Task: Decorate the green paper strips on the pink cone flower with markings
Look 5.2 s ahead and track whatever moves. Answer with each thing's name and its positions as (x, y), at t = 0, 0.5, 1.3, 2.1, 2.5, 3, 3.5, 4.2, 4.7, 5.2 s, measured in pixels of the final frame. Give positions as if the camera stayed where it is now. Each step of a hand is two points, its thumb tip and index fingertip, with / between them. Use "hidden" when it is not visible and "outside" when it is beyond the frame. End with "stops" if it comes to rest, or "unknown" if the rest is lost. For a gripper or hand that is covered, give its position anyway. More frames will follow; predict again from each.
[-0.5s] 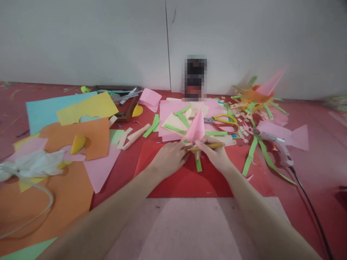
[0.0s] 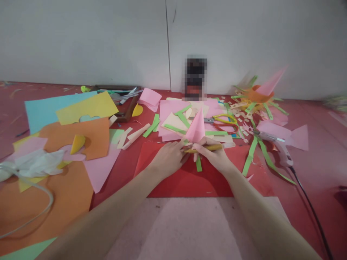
yellow pen: (208, 148) (211, 147) (223, 139) (214, 142) (213, 143) (219, 140) (219, 140) (213, 144) stops
right hand: (197, 145)/(198, 152) (197, 143)/(201, 152) (213, 132)/(213, 142) (203, 139)/(207, 148) (203, 139)/(206, 148) (207, 134)/(210, 144) (204, 135)/(210, 144) (199, 139)/(205, 149) stops

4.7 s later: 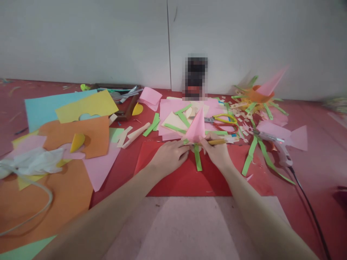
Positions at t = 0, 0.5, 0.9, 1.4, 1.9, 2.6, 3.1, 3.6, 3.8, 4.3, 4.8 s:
yellow pen: (215, 142) (214, 143) (214, 143) (213, 143) (224, 138) (217, 144) (216, 145) (220, 143) (217, 144) (214, 146) (214, 145)
right hand: (201, 138)/(206, 147) (202, 138)/(205, 147) (202, 139)/(206, 147) (201, 139)/(205, 147) (212, 132)/(212, 140) (202, 138)/(207, 148) (201, 139)/(206, 148) (204, 138)/(208, 147) (202, 139)/(205, 147) stops

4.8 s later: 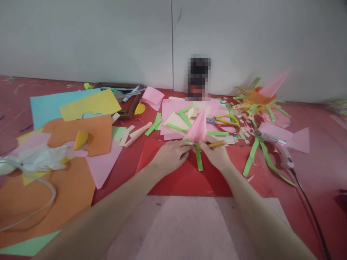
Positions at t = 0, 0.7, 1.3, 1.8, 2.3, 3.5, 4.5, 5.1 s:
yellow pen: (216, 145) (217, 145) (223, 141) (223, 138) (217, 144) (216, 143) (216, 148) (216, 147)
left hand: (186, 152)/(191, 149) (187, 152)/(192, 149) (189, 154)/(195, 149) (198, 164)/(196, 159) (202, 174)/(200, 165) (201, 174)/(200, 168) (197, 174)/(197, 165) (194, 173)/(196, 166)
right hand: (202, 141)/(209, 149) (203, 142)/(208, 149) (209, 138)/(214, 147) (209, 134)/(213, 143) (202, 140)/(210, 150) stops

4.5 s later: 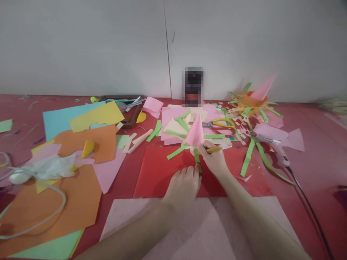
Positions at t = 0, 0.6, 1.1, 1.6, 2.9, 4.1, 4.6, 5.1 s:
yellow pen: (213, 150) (213, 149) (211, 149) (211, 149) (224, 153) (226, 154) (214, 152) (213, 152)
left hand: (197, 176)/(197, 168) (195, 176)/(197, 169) (195, 176)/(196, 169) (195, 176)/(196, 169) (199, 178)/(200, 176) (190, 164)/(193, 158) (191, 167)/(193, 168) (191, 168)/(194, 167)
right hand: (200, 145)/(209, 154) (201, 145)/(208, 154) (201, 147)/(208, 154) (200, 147)/(207, 154) (215, 140)/(209, 142) (218, 138)/(211, 144) (199, 146)/(208, 157) (200, 148)/(207, 157)

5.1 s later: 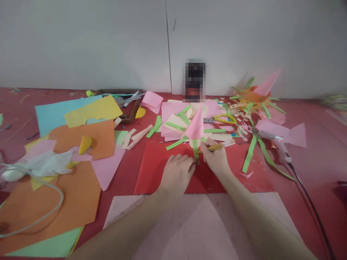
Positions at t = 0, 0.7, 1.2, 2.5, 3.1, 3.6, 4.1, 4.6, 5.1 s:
left hand: (192, 164)/(195, 164) (191, 164)/(194, 164) (194, 171)/(195, 174) (196, 173)/(199, 169) stops

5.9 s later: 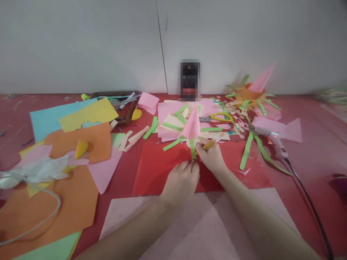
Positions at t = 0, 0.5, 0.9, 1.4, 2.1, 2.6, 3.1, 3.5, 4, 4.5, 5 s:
yellow pen: (208, 145) (210, 144) (209, 144) (219, 146) (216, 154) (213, 155) stops
left hand: (194, 171)/(197, 171) (194, 171)/(197, 170) (194, 171)/(196, 170) (196, 182)/(200, 169) (199, 191)/(200, 174) (201, 190)/(200, 174) (206, 189)/(200, 173) stops
right hand: (198, 144)/(205, 151) (198, 142)/(204, 150) (199, 144)/(205, 151) (207, 139)/(210, 149) (197, 148)/(208, 158) (197, 151)/(206, 160) (199, 151)/(208, 159) (199, 152)/(208, 159) (198, 153)/(208, 160) (197, 151)/(206, 159) (197, 150)/(207, 158)

